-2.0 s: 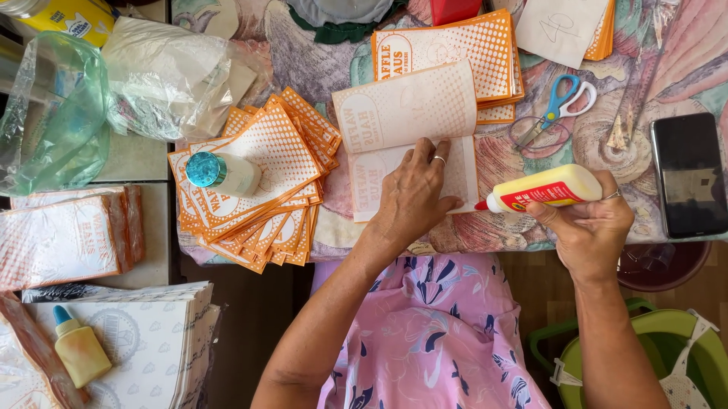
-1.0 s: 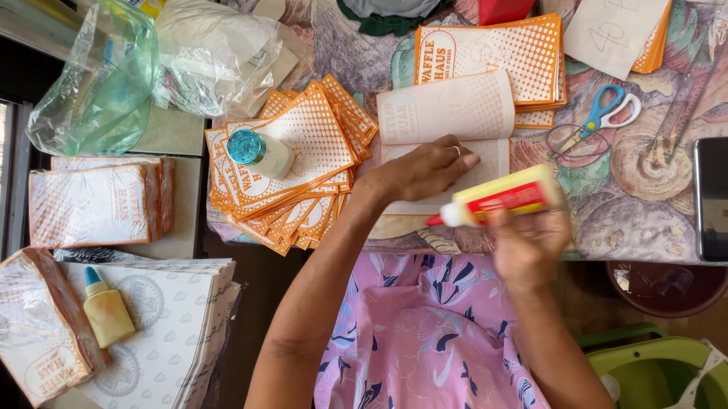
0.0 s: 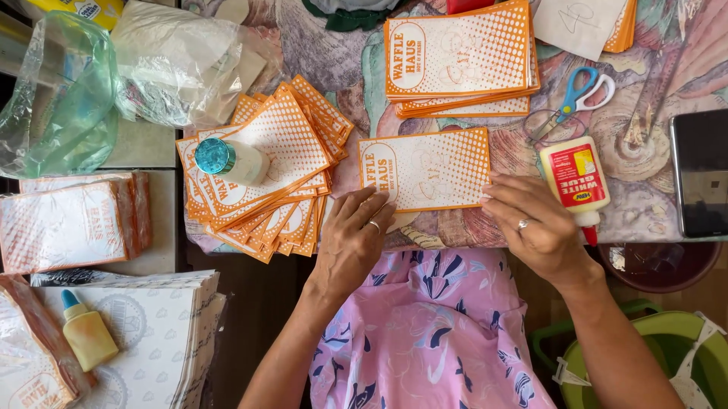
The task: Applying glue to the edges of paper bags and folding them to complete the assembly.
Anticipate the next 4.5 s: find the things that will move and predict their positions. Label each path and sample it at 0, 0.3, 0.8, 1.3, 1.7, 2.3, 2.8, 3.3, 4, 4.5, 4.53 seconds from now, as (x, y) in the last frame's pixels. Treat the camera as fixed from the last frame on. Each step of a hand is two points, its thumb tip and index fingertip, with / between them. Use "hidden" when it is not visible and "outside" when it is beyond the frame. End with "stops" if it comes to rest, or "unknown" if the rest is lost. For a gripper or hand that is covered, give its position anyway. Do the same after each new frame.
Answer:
small bottle with teal cap: (232, 160) (232, 160) (232, 160) (232, 160) (232, 160) (223, 161) (196, 161) (238, 160) stops
orange and white Waffle Haus paper bag: (425, 170) (425, 170) (423, 171) (425, 173) (428, 172) (413, 225) (268, 147) stops
orange and white Waffle Haus paper bag: (457, 52) (457, 52) (457, 52) (457, 52) (457, 52) (457, 52) (457, 52) (444, 120) (441, 178) stops
left hand: (394, 215)/(395, 209) (382, 212)/(391, 211) (381, 212)/(390, 210) (416, 198)/(404, 198) (451, 199)/(392, 142) (251, 165)/(171, 145) (231, 155)/(112, 152) (329, 176)/(325, 172) (422, 192)/(419, 178) (487, 254)/(469, 233) (490, 250)/(480, 232)
right hand: (485, 205)/(478, 206) (480, 203)/(472, 206) (475, 203)/(470, 201) (489, 205)/(472, 135) (483, 208)/(471, 132) (446, 246)/(400, 241) (270, 212)/(261, 174) (472, 141)/(460, 136) (548, 217)/(519, 178) (517, 195)/(478, 157) (518, 195)/(481, 154)

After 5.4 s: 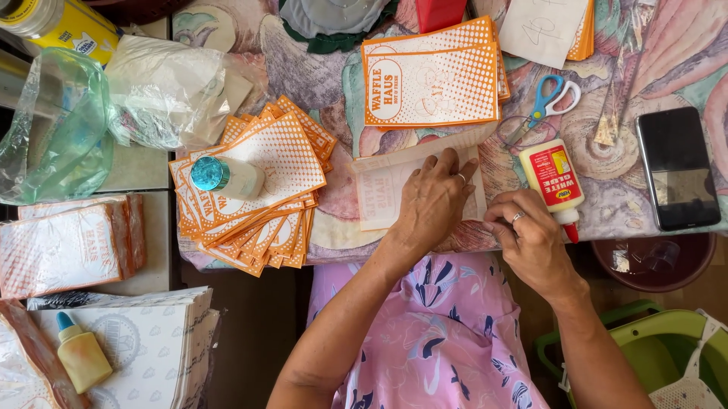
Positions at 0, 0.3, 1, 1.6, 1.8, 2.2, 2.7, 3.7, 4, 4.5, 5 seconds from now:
white glue bottle with red label: (552, 178) (552, 178) (552, 178) (552, 178) (548, 178) (591, 160) (546, 163) (551, 206) (573, 205) (535, 211) (438, 219)
orange and white Waffle Haus paper bag: (417, 174) (419, 174) (420, 173) (417, 169) (417, 169) (418, 169) (413, 155) stops
left hand: (469, 187)/(475, 163) (479, 218)/(474, 164) (473, 232)/(474, 162) (477, 182)/(468, 169) (483, 201)/(470, 168) (482, 225)/(467, 162) (483, 226)/(461, 150) (464, 240)/(458, 157) (469, 219)/(452, 154) (432, 225)/(454, 164) (436, 180)/(452, 160)
right hand: (486, 221)/(485, 218) (493, 217)/(487, 217) (488, 205)/(492, 190) (548, 196)/(588, 173) (541, 200)/(579, 173) (568, 176)/(596, 142) (532, 170)/(562, 152) (543, 216)/(562, 204) (566, 213)/(589, 198) (527, 220)/(550, 211) (433, 233)/(451, 213)

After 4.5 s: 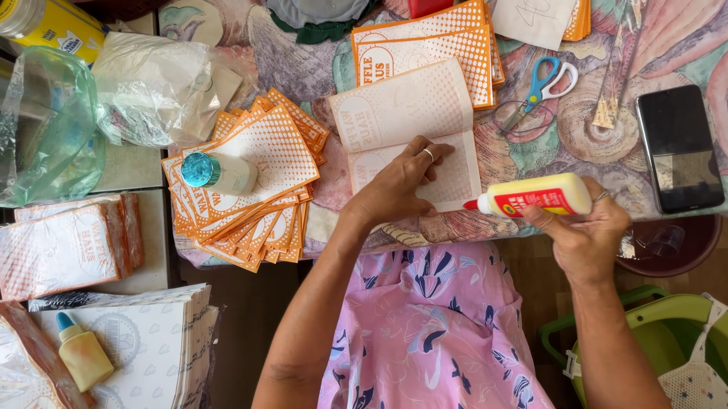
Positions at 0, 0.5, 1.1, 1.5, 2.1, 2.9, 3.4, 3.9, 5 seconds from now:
white glue bottle with red label: (535, 198) (436, 209) (564, 163) (580, 161) stops
orange and white Waffle Haus paper bag: (409, 143) (413, 139) (407, 141) (424, 171) (419, 177) stops
left hand: (430, 215)/(451, 152) (433, 169)/(449, 148) (435, 108)/(414, 66) (449, 161)/(406, 106) (392, 222)/(394, 217) (380, 222)/(386, 216) (373, 227)/(377, 217) (373, 229)/(378, 216) (377, 234)/(381, 219)
right hand: (527, 207)/(551, 197) (431, 223)/(449, 202) (583, 153)/(603, 142) (580, 149)/(607, 108) (483, 204)/(473, 207) (482, 209)/(474, 205) (481, 209)/(475, 205) (489, 197)/(478, 197) (484, 202)/(473, 197)

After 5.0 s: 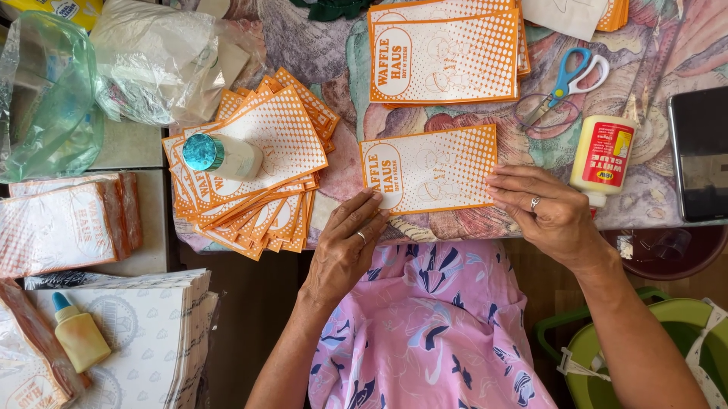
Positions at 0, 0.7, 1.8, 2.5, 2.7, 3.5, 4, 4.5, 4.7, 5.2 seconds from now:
small bottle with teal cap: (222, 156) (222, 156) (222, 156) (222, 156) (222, 156) (222, 156) (221, 153) (180, 162) (221, 155) (221, 154)
orange and white Waffle Haus paper bag: (430, 169) (430, 169) (429, 170) (431, 169) (429, 172) (429, 171) (420, 175) (249, 148) (259, 147) (259, 147)
orange and white Waffle Haus paper bag: (444, 60) (444, 60) (444, 60) (444, 60) (444, 60) (444, 60) (444, 60) (444, 60) (440, 61) (425, 167)
left hand: (383, 227)/(389, 211) (382, 227)/(389, 212) (381, 212)/(352, 186) (408, 193)/(418, 168) (483, 166)/(476, 127) (401, 171)/(352, 133) (248, 148)/(135, 126) (216, 146)/(87, 153) (246, 146)/(136, 139) (401, 193)/(400, 180)
right hand: (497, 198)/(486, 193) (488, 203)/(490, 191) (486, 196)/(490, 194) (500, 204)/(483, 129) (505, 199)/(482, 132) (436, 234)/(429, 162) (422, 185)/(398, 170) (253, 194)/(247, 154) (422, 107)/(406, 69) (452, 200)/(436, 190)

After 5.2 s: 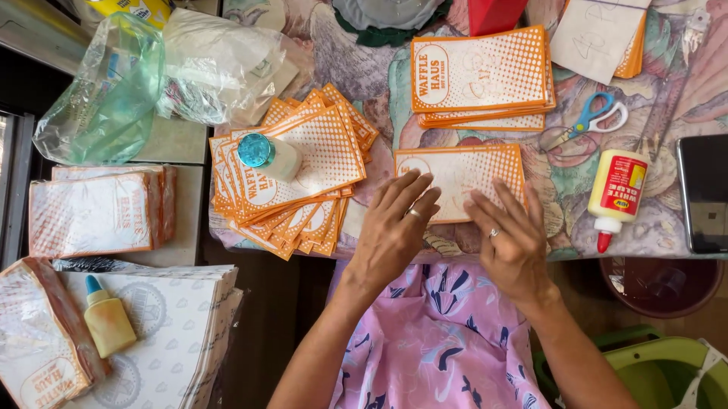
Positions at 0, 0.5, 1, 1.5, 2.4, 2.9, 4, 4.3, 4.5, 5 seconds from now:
orange and white Waffle Haus paper bag: (458, 184) (458, 190) (460, 185) (467, 180) (461, 154) (461, 153) (458, 155) (458, 154) (457, 154) (471, 144)
orange and white Waffle Haus paper bag: hidden (467, 191) (509, 193) stops
left hand: (438, 205)/(439, 193) (442, 197)/(440, 181) (535, 291)/(530, 267) (466, 206)/(472, 203) (486, 175)/(504, 165) (487, 195)/(502, 168) (508, 190)/(518, 164) (510, 223)/(515, 162) (509, 228)/(516, 159) (502, 221)/(511, 171)
right hand: (480, 217)/(465, 207) (559, 240)/(538, 203) (539, 210)/(504, 179) (561, 220)/(534, 193) (523, 221)/(528, 205) (531, 228)/(529, 210) (524, 226)/(521, 220) (524, 233)/(522, 240) (542, 222)/(540, 221) (537, 129)/(545, 117)

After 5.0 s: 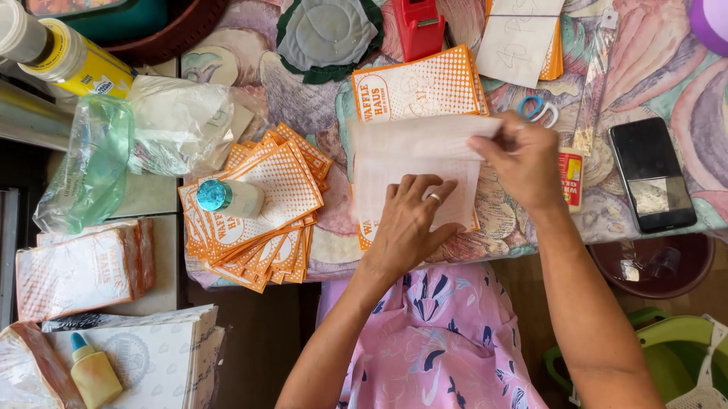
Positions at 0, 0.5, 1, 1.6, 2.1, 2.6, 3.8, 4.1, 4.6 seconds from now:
orange and white Waffle Haus paper bag: (417, 161) (466, 159) (461, 164) (447, 169) stops
left hand: (456, 229)/(455, 182) (416, 224)/(423, 210) (411, 224)/(422, 217) (407, 238)/(402, 241) (403, 239)/(402, 239) (403, 240)/(393, 241) (404, 239)/(390, 233) (402, 240)/(390, 234) (398, 238)/(390, 239)
right hand: (471, 140)/(475, 128) (511, 208)/(557, 182) (470, 224)/(458, 214) (449, 229)/(445, 226) (459, 226)/(442, 231) (422, 234)/(430, 235) (411, 232)/(425, 224) (430, 225)/(435, 221) (453, 219)/(453, 216)

